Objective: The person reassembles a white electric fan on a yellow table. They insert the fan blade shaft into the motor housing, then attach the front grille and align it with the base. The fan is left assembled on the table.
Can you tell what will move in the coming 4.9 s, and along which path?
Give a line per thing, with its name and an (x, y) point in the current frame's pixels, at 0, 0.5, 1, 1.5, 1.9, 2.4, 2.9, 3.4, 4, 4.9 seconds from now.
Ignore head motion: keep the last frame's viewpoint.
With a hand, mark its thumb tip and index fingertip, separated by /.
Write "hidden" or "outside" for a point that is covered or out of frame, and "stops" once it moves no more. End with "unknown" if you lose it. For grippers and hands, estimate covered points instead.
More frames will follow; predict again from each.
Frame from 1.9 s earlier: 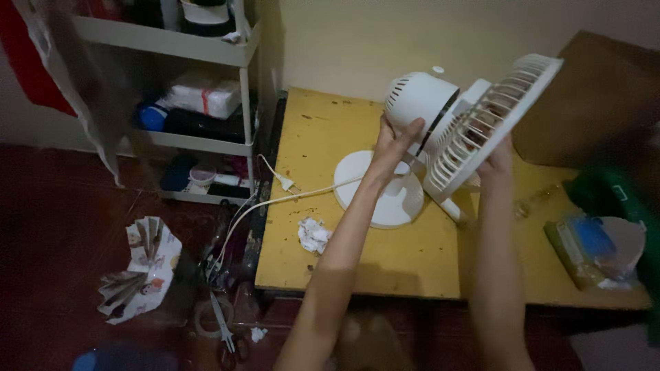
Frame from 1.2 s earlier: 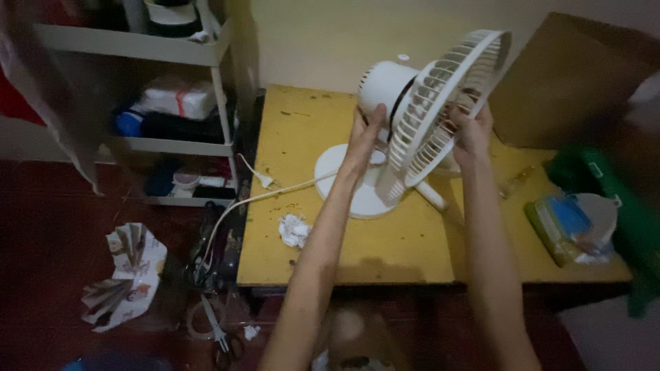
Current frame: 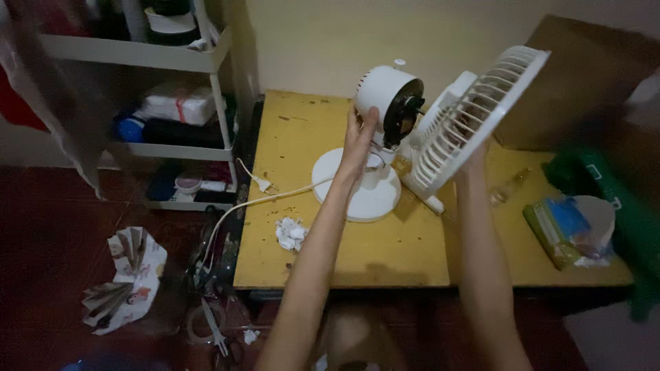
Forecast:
white round fan grille with motor cover plate: (472, 122) (475, 118) (477, 113) (482, 109) (445, 124) (421, 120) (423, 123) (411, 124) (410, 130) (404, 126)
white fan body with motor and round base: (375, 150) (374, 150) (374, 150) (376, 150) (367, 151) (369, 166) (367, 163) (369, 170) (371, 178) (371, 181)
left hand: (373, 111)/(363, 102) (378, 113)/(367, 102) (372, 113)/(366, 101) (371, 114)/(369, 110) (358, 113)/(361, 107) (358, 118)/(375, 114) (372, 115)/(391, 112) (364, 111)/(377, 104) (373, 115)/(380, 104) (377, 120)/(374, 104)
right hand: (472, 106)/(465, 100) (462, 108)/(452, 103) (467, 106)/(454, 101) (474, 101)/(458, 97) (472, 112)/(465, 107) (470, 108)/(457, 108) (470, 115)/(459, 115) (468, 127)/(459, 127) (467, 138)/(458, 136) (467, 135)/(464, 128)

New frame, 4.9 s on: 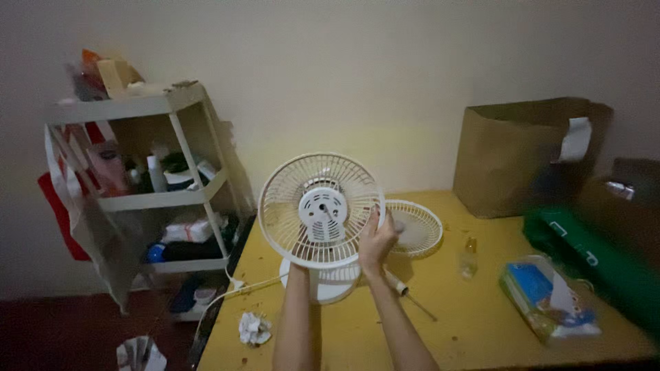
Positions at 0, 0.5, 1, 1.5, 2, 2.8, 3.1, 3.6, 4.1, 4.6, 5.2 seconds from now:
white round fan grille with motor cover plate: (322, 209) (327, 204) (326, 202) (328, 201) (327, 207) (326, 198) (328, 199) (329, 200) (330, 199) (331, 198) (337, 191)
white fan body with motor and round base: (321, 258) (321, 251) (321, 251) (321, 251) (321, 251) (321, 251) (321, 251) (321, 251) (325, 246) stops
left hand: (308, 207)/(316, 194) (270, 235)/(294, 209) (305, 237)/(305, 223) (291, 226)/(298, 218) (289, 220)/(279, 204) (286, 209)/(287, 205) (288, 210)/(285, 207) (288, 210)/(288, 208) (296, 222)/(306, 212) (281, 229)/(310, 215) (318, 230)/(322, 223)
right hand: (376, 208)/(376, 202) (377, 203)/(380, 197) (377, 202)/(385, 195) (372, 202)/(368, 202) (372, 201)/(393, 192) (336, 211)/(337, 206) (383, 215)/(401, 211) (362, 207)/(369, 201) (362, 208)/(369, 206) (362, 207)/(375, 202) (366, 203)/(382, 208)

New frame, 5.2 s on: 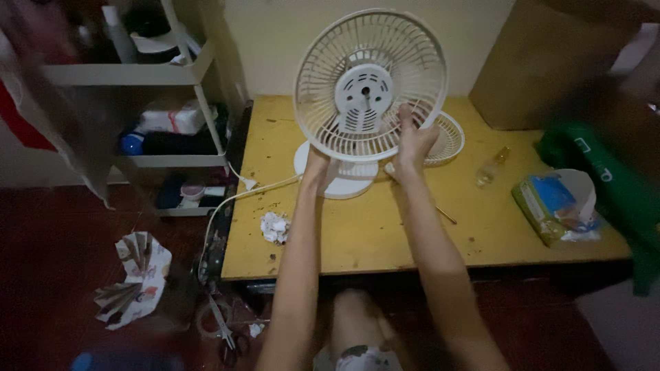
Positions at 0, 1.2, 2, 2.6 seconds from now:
left hand: (337, 135)/(339, 127) (327, 115)/(339, 110) (320, 103)/(309, 84) (322, 101)/(313, 88)
right hand: (402, 105)/(416, 113) (402, 98)/(412, 89) (399, 103)/(415, 90) (366, 114)/(376, 98)

